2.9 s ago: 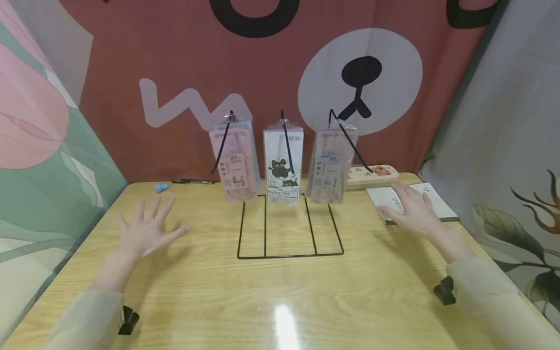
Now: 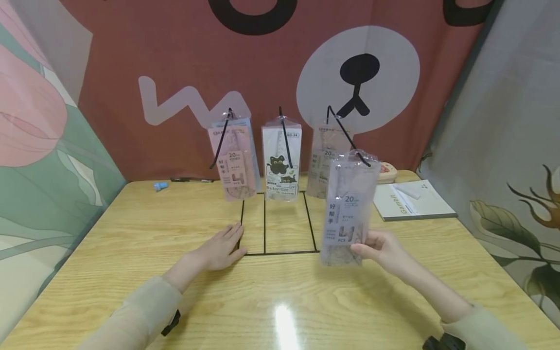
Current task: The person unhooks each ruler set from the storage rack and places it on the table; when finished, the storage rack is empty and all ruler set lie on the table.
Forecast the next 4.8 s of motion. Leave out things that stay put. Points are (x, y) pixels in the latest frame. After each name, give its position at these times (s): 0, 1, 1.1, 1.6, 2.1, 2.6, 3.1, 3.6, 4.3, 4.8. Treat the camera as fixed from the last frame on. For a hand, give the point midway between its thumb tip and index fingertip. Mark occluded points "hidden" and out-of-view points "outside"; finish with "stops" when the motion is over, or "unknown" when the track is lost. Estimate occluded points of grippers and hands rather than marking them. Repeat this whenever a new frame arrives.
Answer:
lavender ruler set packet: (348, 209) (399, 215) (395, 218) (374, 225) (367, 229) stops
lavender ruler set packet: (326, 154) (326, 154) (326, 154) (326, 154) (326, 154) (326, 154) (328, 160) (330, 170) (356, 215) (406, 207)
right hand: (353, 244) (415, 240) (412, 241) (394, 239) (399, 225) (362, 196) (330, 185) (334, 202) (363, 252) (421, 245)

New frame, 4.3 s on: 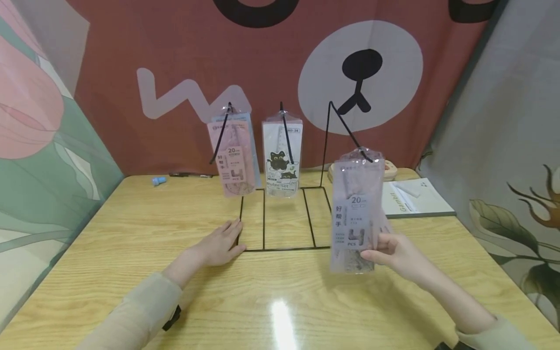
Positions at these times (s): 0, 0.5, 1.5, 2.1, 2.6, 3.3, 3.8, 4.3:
lavender ruler set packet: (357, 212) (407, 205) (408, 228) stops
white ruler set packet with black cats: (282, 157) (282, 157) (282, 157) (282, 157) (282, 157) (283, 157) (282, 165) (288, 200)
right hand: (363, 250) (421, 243) (439, 232) (388, 200) (331, 193) (295, 186) (289, 194) (299, 232)

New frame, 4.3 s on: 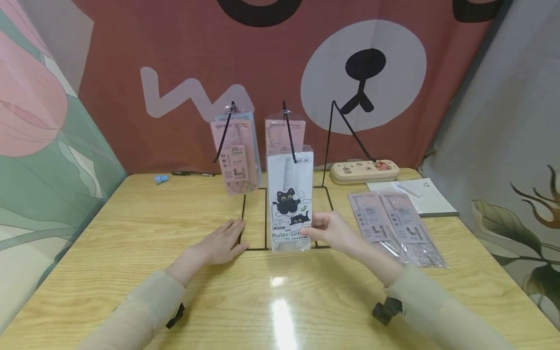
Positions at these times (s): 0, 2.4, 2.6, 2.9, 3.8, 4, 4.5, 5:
white ruler set packet with black cats: (291, 199) (454, 231) stops
right hand: (301, 231) (480, 225) (468, 213) (424, 200) (333, 224) (331, 228) (330, 231) unknown

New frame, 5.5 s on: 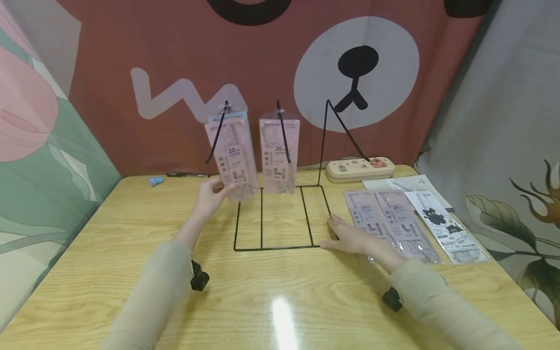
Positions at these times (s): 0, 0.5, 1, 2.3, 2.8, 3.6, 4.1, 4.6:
pink ruler set packet: (230, 161) (225, 187) (197, 210) (205, 242) stops
blue ruler set packet: (249, 143) (249, 143) (249, 143) (249, 143) (249, 143) (233, 148) (231, 158) (217, 195)
left hand: (235, 183) (229, 213) (203, 239) (193, 216) (216, 179) (236, 170) (238, 180) (225, 219)

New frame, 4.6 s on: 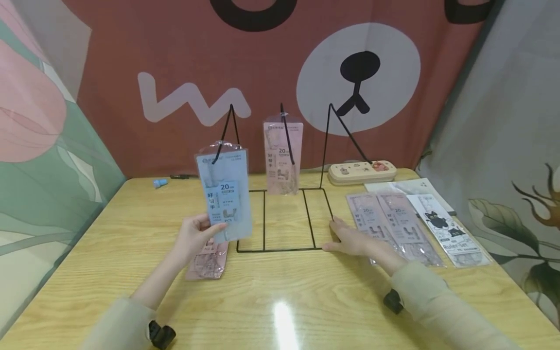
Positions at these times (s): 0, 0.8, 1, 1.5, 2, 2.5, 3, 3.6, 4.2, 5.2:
blue ruler set packet: (225, 194) (144, 203) (146, 215) (172, 237) (183, 237) stops
pink ruler set packet: (283, 157) (283, 157) (283, 157) (283, 157) (283, 157) (283, 157) (283, 157) (283, 159) (283, 191) (160, 222)
left hand: (229, 220) (153, 237) (144, 241) (163, 249) (180, 218) (232, 189) (269, 180) (285, 186) (279, 222) (152, 259)

